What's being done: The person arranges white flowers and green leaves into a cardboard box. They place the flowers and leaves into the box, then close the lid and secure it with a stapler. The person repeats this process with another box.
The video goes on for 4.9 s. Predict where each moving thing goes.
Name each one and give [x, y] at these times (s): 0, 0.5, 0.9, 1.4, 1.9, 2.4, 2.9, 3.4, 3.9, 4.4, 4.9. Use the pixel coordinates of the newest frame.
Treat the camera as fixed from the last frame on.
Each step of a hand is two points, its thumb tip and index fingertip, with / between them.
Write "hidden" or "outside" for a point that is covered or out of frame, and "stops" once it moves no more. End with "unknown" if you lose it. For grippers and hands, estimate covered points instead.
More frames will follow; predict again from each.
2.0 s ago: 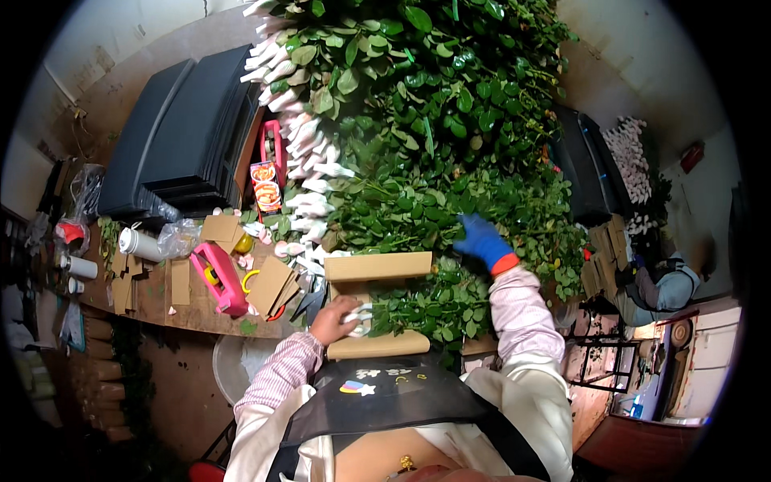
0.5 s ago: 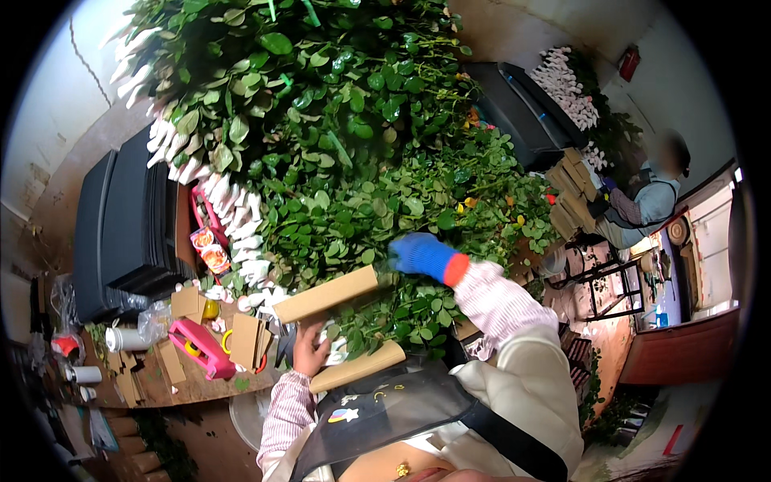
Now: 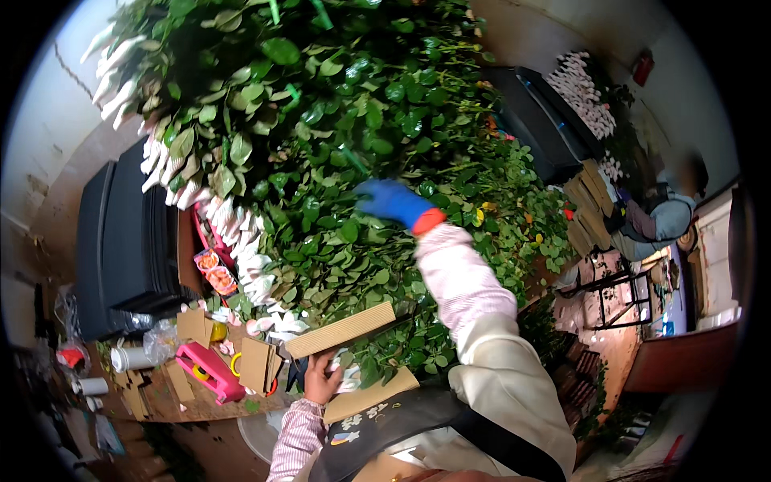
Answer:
leafy rose stem with pale bud: hidden hidden hidden hidden hidden hidden [372, 260] [384, 315] [383, 339] [401, 312] [402, 318]
few leafy roses with sleeved buds: [343, 235] [356, 236] [372, 239] [371, 200] [367, 246] [353, 239] hidden hidden hidden hidden hidden
left hand: [340, 369]/[333, 351] [339, 368]/[332, 351] [341, 367]/[334, 351] [340, 367]/[334, 349] [340, 368]/[334, 351] [339, 370]/[333, 352] [338, 368]/[332, 350] [339, 362]/[328, 346] [346, 361]/[339, 347] [340, 348]/[333, 345] [324, 353]/[318, 357]
right hand: [360, 206]/[357, 189] [390, 243]/[375, 223] [405, 209]/[393, 177] [429, 197]/[433, 165] [426, 264]/[436, 251] [399, 203]/[396, 192] [412, 239]/[410, 226] [449, 289]/[439, 275] [405, 338]/[398, 318] [362, 335]/[362, 319] [367, 340]/[368, 323]

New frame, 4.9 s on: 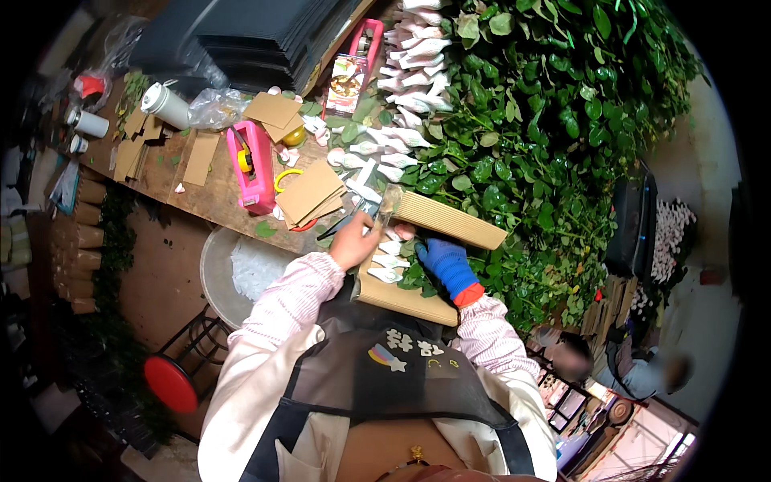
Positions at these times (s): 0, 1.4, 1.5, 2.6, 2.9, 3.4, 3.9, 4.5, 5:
white mesh bud sleeves: [387, 258] [335, 250] [337, 252] [345, 250] [345, 278] [355, 278] [241, 268] hidden hidden
left hand: [381, 230]/[369, 230] [345, 240]/[339, 243] [351, 243]/[343, 245] [340, 243]/[338, 249] [362, 265]/[350, 263] [358, 255]/[356, 263] [349, 270]/[338, 256] [383, 275]/[384, 234] [385, 265]/[385, 237]
right hand: [416, 247]/[425, 234] [408, 265]/[422, 237] [408, 266]/[422, 238] [403, 264]/[419, 247] [398, 278]/[408, 268] [402, 278]/[406, 276] [395, 276]/[401, 276] [393, 267]/[394, 257] [397, 257]/[402, 249]

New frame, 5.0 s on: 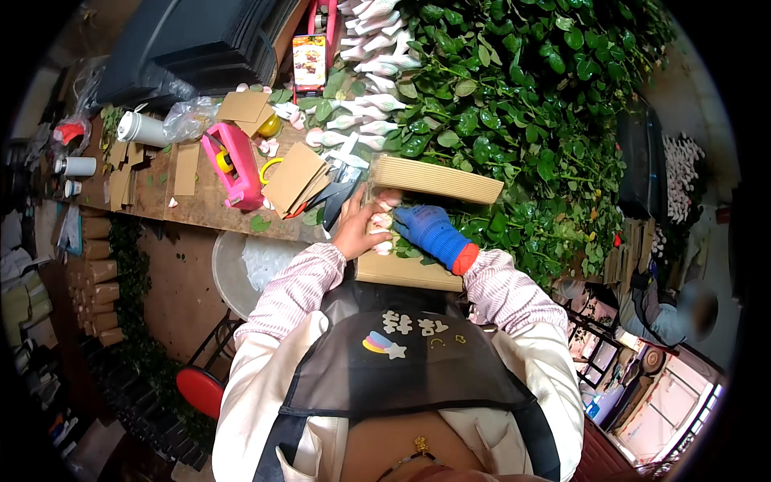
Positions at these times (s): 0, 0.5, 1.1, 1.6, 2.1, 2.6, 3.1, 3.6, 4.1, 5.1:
long corrugated cardboard sheet: [284, 33] [284, 33] [284, 33] [284, 33] [284, 33] [284, 33] [284, 33] outside outside [438, 164]
left hand: [387, 236]/[382, 208] [389, 228]/[384, 213] [391, 214]/[377, 200] [389, 213]/[374, 194] [313, 91]/[292, 80] [304, 65]/[308, 77] [266, 66]/[262, 62] [281, 36]/[271, 40] [277, 176]/[268, 171] [376, 227]/[358, 227]
right hand: [398, 226]/[402, 217] [409, 223]/[411, 206] [404, 216]/[404, 210] [404, 214]/[401, 200] [400, 257]/[397, 238] [399, 257]/[396, 239] [398, 256]/[394, 240] [397, 255]/[393, 236] [395, 263]/[390, 221] [416, 255]/[408, 246]

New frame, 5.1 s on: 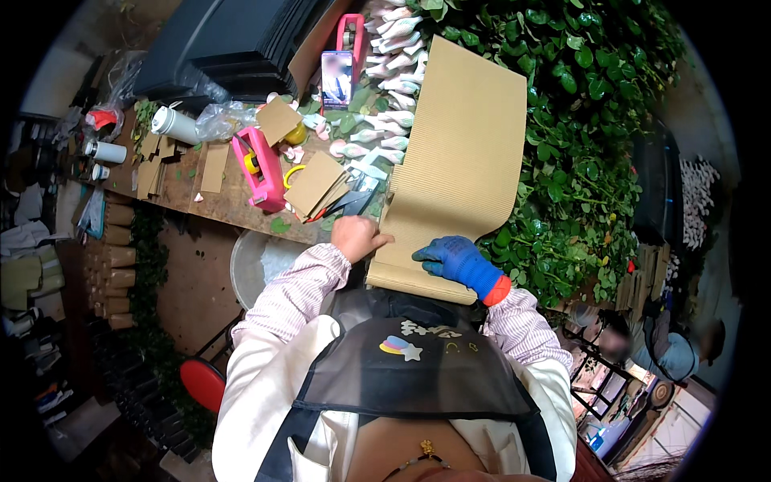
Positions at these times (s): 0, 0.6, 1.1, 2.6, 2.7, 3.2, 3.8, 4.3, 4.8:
long corrugated cardboard sheet: [452, 181] [446, 182] [434, 195] [441, 202] [442, 205] [433, 206] [424, 201] [429, 193] [428, 206]
small cardboard rectangle: [314, 183] [314, 183] [314, 183] [411, 242] [417, 242] [402, 240] [445, 253] stops
left hand: [390, 239]/[373, 238] [415, 261]/[431, 225] [417, 264]/[426, 238] [418, 256]/[429, 231] [412, 258]/[422, 234] [376, 243]/[384, 216] [393, 246]/[397, 241] stops
right hand: [427, 269]/[420, 260] [420, 260]/[414, 243] [355, 220]/[342, 182] [415, 246]/[413, 237] [421, 242]/[421, 241] [412, 233]/[421, 245] [506, 194]/[515, 168] [490, 182]/[496, 151] unknown

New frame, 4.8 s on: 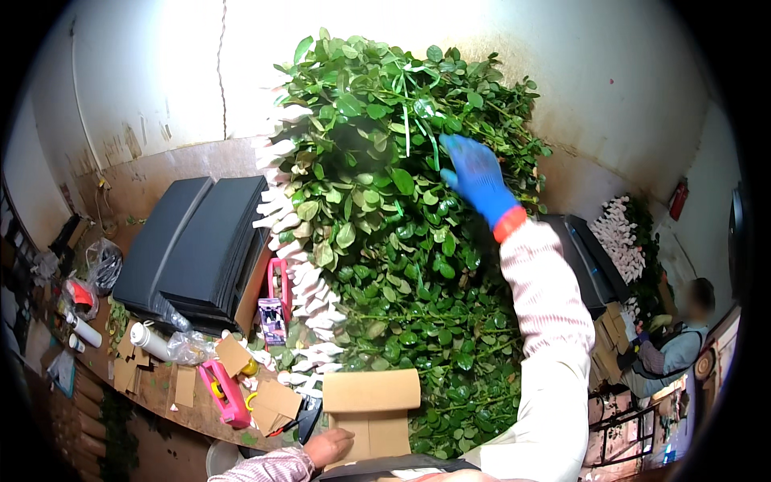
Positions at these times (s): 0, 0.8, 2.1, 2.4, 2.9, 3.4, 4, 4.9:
long corrugated cardboard sheet: [370, 407] [368, 413] [372, 409] [371, 432] stops
large bunch of leafy roses: [392, 163] [388, 146] [399, 242] [426, 342] [417, 359] stops
long rose stem with white-sleeved bud: hidden hidden hidden [434, 363] [448, 379] [416, 440] [426, 449] [426, 449]
right hand: [444, 181]/[445, 139] [443, 157]/[443, 149] [454, 277]/[455, 274] [485, 369]/[480, 361] [544, 355]/[532, 340] [493, 426]/[480, 418] [446, 397]/[444, 380] [465, 418]/[461, 404]

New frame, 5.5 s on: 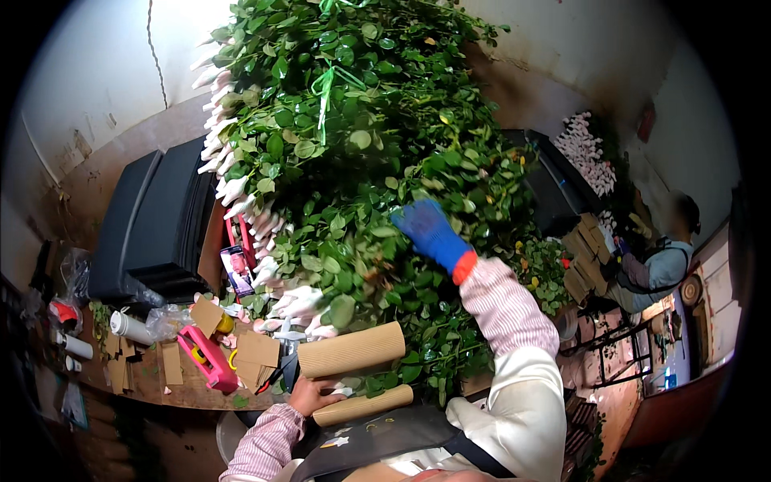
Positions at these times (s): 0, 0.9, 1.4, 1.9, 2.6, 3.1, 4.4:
large bunch of leafy roses: [385, 253] [386, 212] [388, 196] [366, 246] [383, 241] stops
left hand: [344, 400]/[335, 384] [343, 401]/[334, 387] [344, 400]/[335, 385] [345, 401]/[337, 384] [337, 400]/[326, 389] [342, 400]/[335, 385] [273, 389]/[267, 386]
right hand: [414, 240]/[396, 221] [402, 183]/[400, 183] [407, 164]/[404, 161] [389, 236]/[387, 229] [447, 222]/[457, 205] [446, 225]/[454, 200] [386, 359]/[377, 336]

